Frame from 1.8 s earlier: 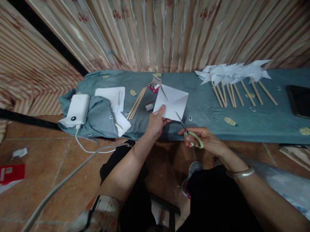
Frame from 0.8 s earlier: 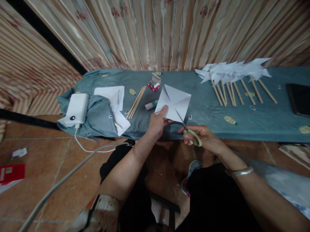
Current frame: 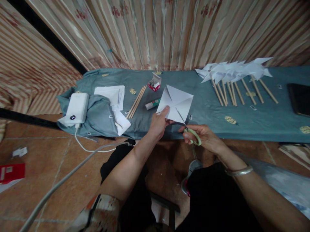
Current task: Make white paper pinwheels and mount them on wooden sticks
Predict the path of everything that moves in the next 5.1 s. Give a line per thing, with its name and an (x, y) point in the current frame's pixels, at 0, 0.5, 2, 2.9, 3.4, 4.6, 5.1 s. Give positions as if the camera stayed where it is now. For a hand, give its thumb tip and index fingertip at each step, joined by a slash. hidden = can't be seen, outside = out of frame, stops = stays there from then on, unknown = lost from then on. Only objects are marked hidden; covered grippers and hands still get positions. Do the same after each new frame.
white paper square with diagonal slits: (175, 104) (174, 103) (184, 117) (189, 120) (193, 119) (191, 97) (171, 98)
green-handled scissors: (187, 130) (188, 129) (213, 112) (220, 111) (224, 109) (224, 102) (195, 106)
left hand: (171, 105)/(172, 109) (170, 105)/(171, 109) (182, 115)/(177, 115) (181, 122)/(179, 122) (178, 119)/(175, 122) (187, 113)/(184, 112) (174, 105)/(171, 104)
right hand: (182, 135)/(180, 133) (180, 137)/(180, 134) (198, 119)/(201, 114) (202, 118)/(207, 112) (207, 116)/(211, 109) (205, 104)/(210, 102) (181, 108)/(186, 106)

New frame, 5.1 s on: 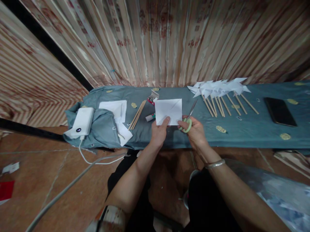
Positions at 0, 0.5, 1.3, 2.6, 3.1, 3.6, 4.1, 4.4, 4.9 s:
white paper square with diagonal slits: (169, 111) (162, 111) (169, 114) (169, 114) (168, 114) (171, 115) stops
green-handled scissors: (188, 118) (181, 135) (181, 137) (180, 135) stops
right hand: (177, 121)/(182, 118) (178, 137)/(174, 138) (179, 140)/(174, 143) stops

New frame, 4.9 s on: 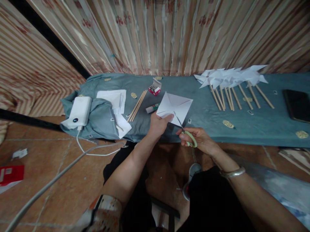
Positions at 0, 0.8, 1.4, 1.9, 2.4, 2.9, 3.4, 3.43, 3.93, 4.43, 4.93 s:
white paper square with diagonal slits: (175, 109) (174, 108) (167, 107) (177, 114) (179, 115) (176, 116) stops
green-handled scissors: (184, 131) (184, 131) (196, 131) (203, 113) stops
green and white glue stick: (155, 107) (155, 107) (155, 107) (155, 107) (155, 107) (156, 107) (157, 107) (157, 107) (175, 111) (185, 109) (200, 103)
white glue stick cap: (148, 110) (148, 110) (148, 110) (148, 110) (148, 110) (149, 110) (150, 110) (150, 110) (164, 112) (155, 108) (157, 111)
left hand: (174, 115)/(170, 111) (174, 115)/(170, 112) (170, 112)/(166, 108) (179, 121)/(175, 115) (172, 116)/(168, 109) (150, 113)/(149, 103) (151, 113)/(153, 106) (152, 112)/(153, 106) (169, 115)/(166, 109) (158, 111)/(158, 105) (179, 127)/(181, 117)
right hand: (178, 136)/(177, 136) (178, 136)/(176, 137) (189, 135)/(192, 131) (203, 119)/(208, 115) (202, 117)/(205, 116) (188, 115)/(188, 111) (176, 122)/(176, 113) (176, 122)/(176, 113) (175, 110)/(174, 110) (189, 101)/(187, 111) (194, 102)/(195, 106)

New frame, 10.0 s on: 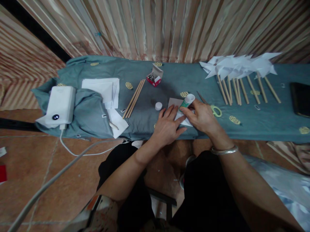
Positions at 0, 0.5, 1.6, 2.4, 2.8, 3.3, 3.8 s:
green and white glue stick: (187, 102) (190, 103) (197, 103) (188, 106) (187, 106) (184, 107) (164, 102)
white glue stick cap: (158, 106) (158, 106) (161, 105) (171, 107) (171, 107) (172, 109) (153, 106)
left hand: (187, 129)/(186, 117) (187, 130)/(185, 117) (162, 108)/(161, 101) (174, 112)/(170, 104) (175, 113)/(171, 104) (175, 115)/(172, 106) (160, 108)/(158, 101)
right hand: (181, 108)/(183, 107) (184, 109)/(186, 107) (195, 102)/(195, 104) (188, 105)/(189, 105) (187, 105)/(188, 105) (183, 106)/(183, 107) (181, 109)/(181, 109)

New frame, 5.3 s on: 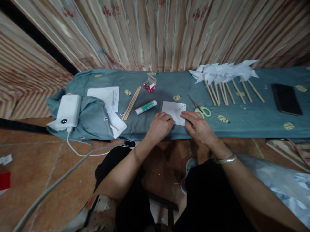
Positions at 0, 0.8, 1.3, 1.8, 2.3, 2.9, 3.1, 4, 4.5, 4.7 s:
left hand: (174, 123)/(174, 124) (175, 130)/(176, 127) stops
right hand: (187, 123)/(178, 116) (180, 123)/(180, 123) (179, 123)/(179, 124) (180, 123)/(180, 124) (180, 123)/(179, 124) (180, 123)/(179, 124) (180, 123)/(179, 124) (180, 123)/(180, 124) (181, 122)/(179, 124) (182, 122)/(177, 121)

